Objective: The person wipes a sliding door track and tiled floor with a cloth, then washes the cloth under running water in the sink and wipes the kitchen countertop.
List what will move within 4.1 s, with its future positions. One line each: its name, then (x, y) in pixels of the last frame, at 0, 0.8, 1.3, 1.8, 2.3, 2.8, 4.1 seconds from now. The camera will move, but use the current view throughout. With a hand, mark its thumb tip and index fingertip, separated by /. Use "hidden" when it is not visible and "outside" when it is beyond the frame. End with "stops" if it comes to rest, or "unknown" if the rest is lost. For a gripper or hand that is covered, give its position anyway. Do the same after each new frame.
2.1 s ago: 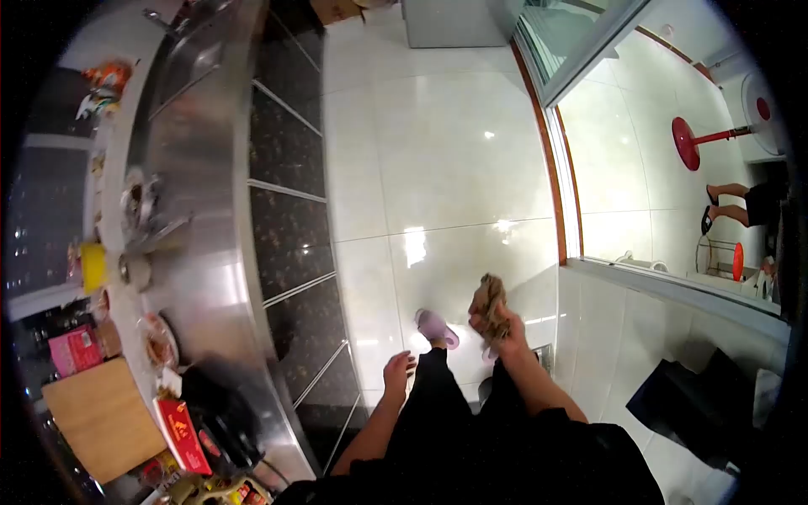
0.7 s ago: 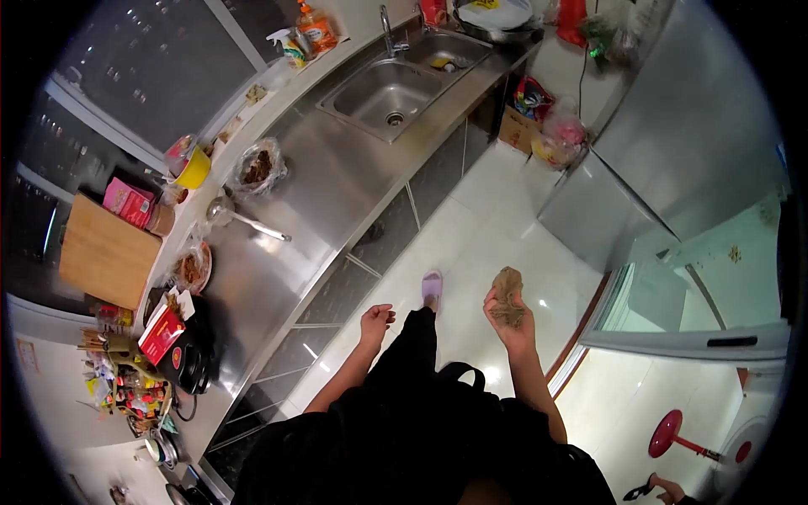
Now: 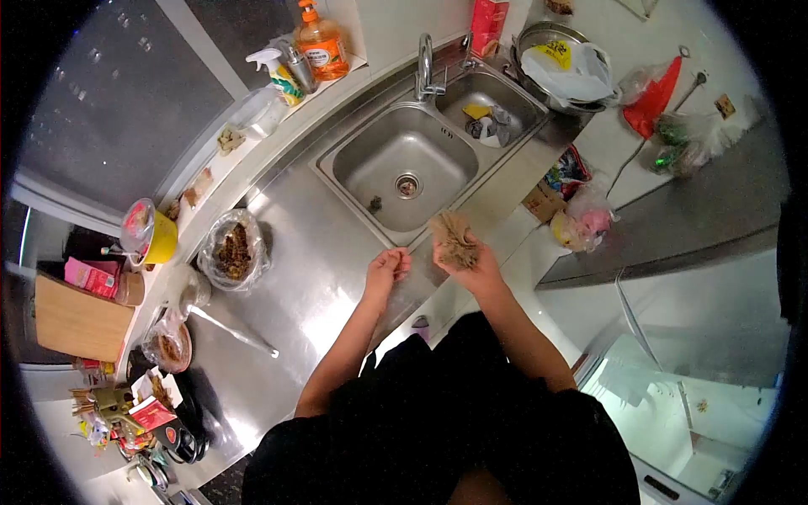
brown cleaning cloth: (453, 240) (427, 145) (423, 144) (416, 138) (403, 162) (409, 161) (402, 163)
left hand: (395, 252)/(405, 251) (420, 149)/(427, 156) (421, 144)/(417, 149) (420, 133)/(417, 137) (407, 160)/(412, 158) (404, 157)/(412, 151) (395, 159)/(403, 150)
right hand: (464, 231)/(450, 222) (435, 141)/(430, 137) (439, 93)/(432, 83) (441, 97)/(432, 86) (405, 150)/(403, 153) (401, 147)/(401, 147) (405, 159)/(400, 155)

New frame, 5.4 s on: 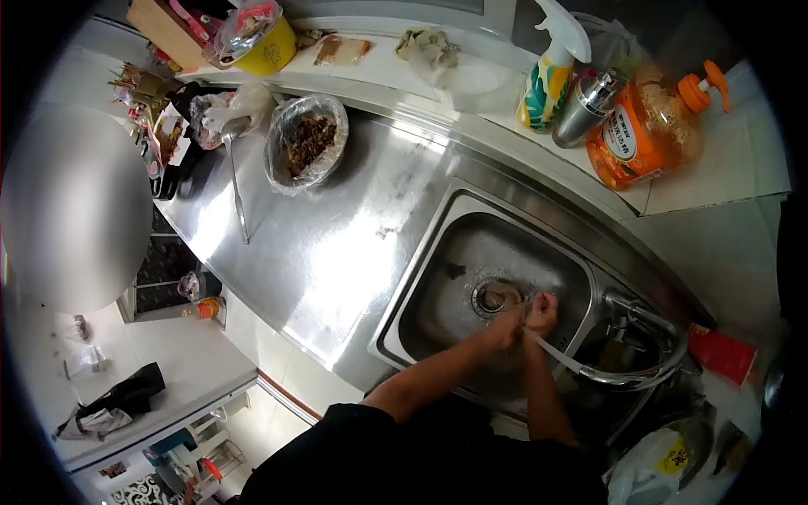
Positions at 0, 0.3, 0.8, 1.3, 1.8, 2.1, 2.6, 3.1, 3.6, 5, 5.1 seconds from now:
left hand: (531, 326)/(530, 315) (522, 307)/(524, 306) (526, 323)/(529, 305) (515, 284)/(528, 290) (527, 313)/(526, 314) (497, 288)/(492, 285) (502, 337)/(510, 326) (516, 302)/(524, 309) (505, 298)/(515, 314) (498, 281)/(496, 286) (506, 291)/(504, 283)
right hand: (534, 295)/(532, 293) (525, 300)/(524, 299) (534, 290)/(534, 298) (523, 302)/(527, 299) (516, 297)/(520, 295) (528, 300)/(528, 299) (525, 316)/(529, 307) (516, 308)/(522, 302) (507, 310)/(514, 304) (536, 318)/(536, 325) (528, 318)/(533, 318)

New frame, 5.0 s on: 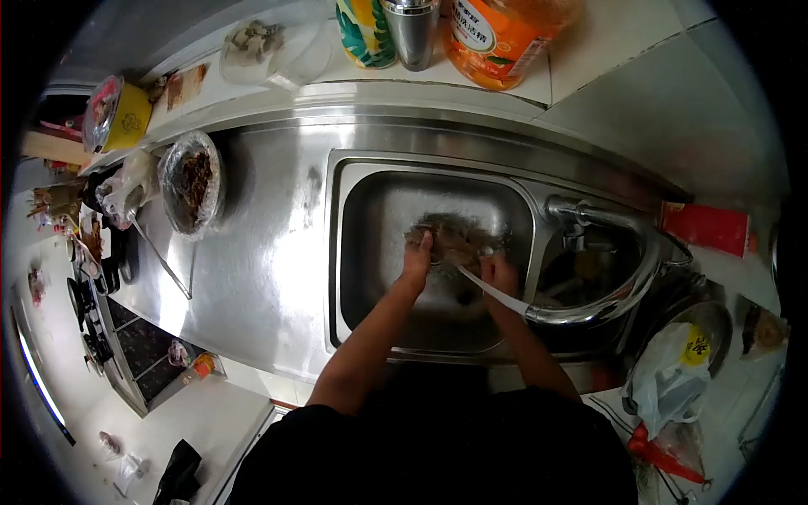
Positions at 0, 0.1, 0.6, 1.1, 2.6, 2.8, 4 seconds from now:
brown cleaning cloth: (454, 241) (443, 240) (447, 262) (459, 259) (457, 255) (457, 256) (454, 261)
left hand: (429, 232)/(432, 236) (440, 240)/(437, 232) (445, 242)/(466, 252) (450, 241)/(463, 243) (450, 244)/(466, 245) (451, 243)/(465, 243) (441, 238)/(460, 253)
right hand: (481, 257)/(485, 263) (471, 259)/(478, 257) (446, 271)/(453, 267) (467, 234)/(470, 234) (454, 247)/(460, 244) (454, 245)/(459, 237) (435, 273)/(439, 268)

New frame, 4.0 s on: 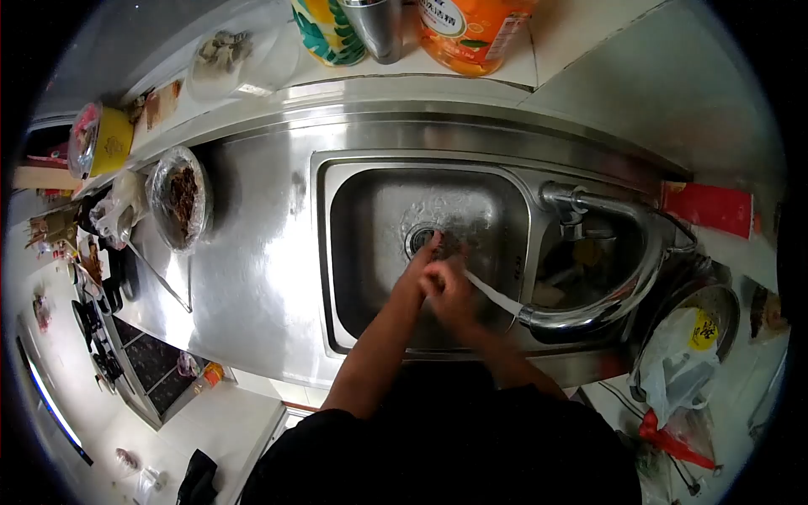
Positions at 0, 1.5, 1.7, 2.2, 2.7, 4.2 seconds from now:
brown cleaning cloth: (448, 256) (460, 276) (456, 274) (443, 311) (452, 283) (437, 305)
left hand: (434, 233)/(456, 246) (463, 277)/(464, 271) (449, 273)/(454, 268) (435, 262)/(454, 271) (454, 300)/(450, 278) (435, 321)/(431, 319)
right hand: (428, 271)/(432, 265) (491, 289)/(507, 247) (455, 290)/(460, 259) (442, 333)/(439, 315) (463, 293)/(456, 261) (445, 323)/(429, 299)

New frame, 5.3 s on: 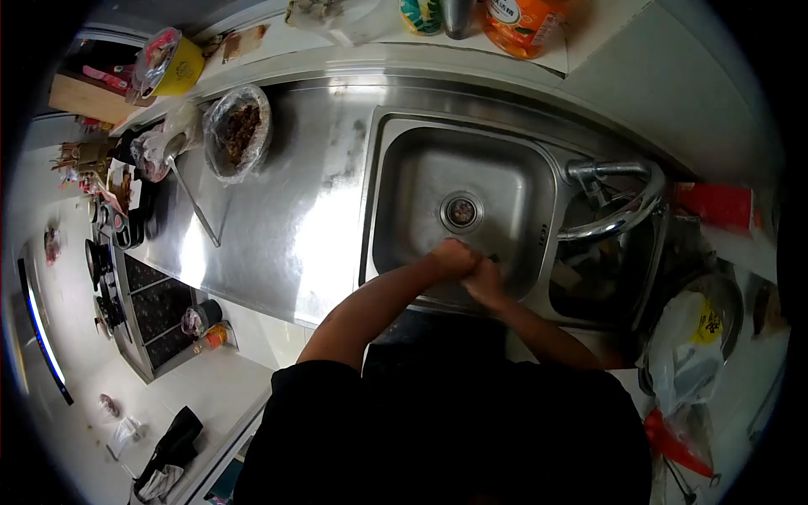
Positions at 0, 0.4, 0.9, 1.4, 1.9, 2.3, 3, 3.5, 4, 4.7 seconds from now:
brown cleaning cloth: (481, 263) (481, 267) (473, 243) (490, 241) (541, 116) (370, 112) (297, 210) (368, 318) (562, 329) (491, 317)
left hand: (468, 266)/(468, 259) (464, 263)/(471, 248) (438, 243)/(445, 247) (503, 303)/(512, 284) (371, 244)/(380, 232) (323, 227)/(329, 216) (255, 276)/(257, 262) (260, 267)/(262, 251) (379, 273)/(385, 258) (430, 277)/(435, 264)
right hand: (459, 274)/(462, 263) (462, 278)/(465, 275) (511, 244)/(511, 244) (514, 246)/(489, 236) (516, 91)/(535, 97) (344, 126)/(377, 91) (283, 243)/(271, 219) (368, 342)/(352, 327) (547, 349)/(555, 334) (486, 327)/(480, 312)

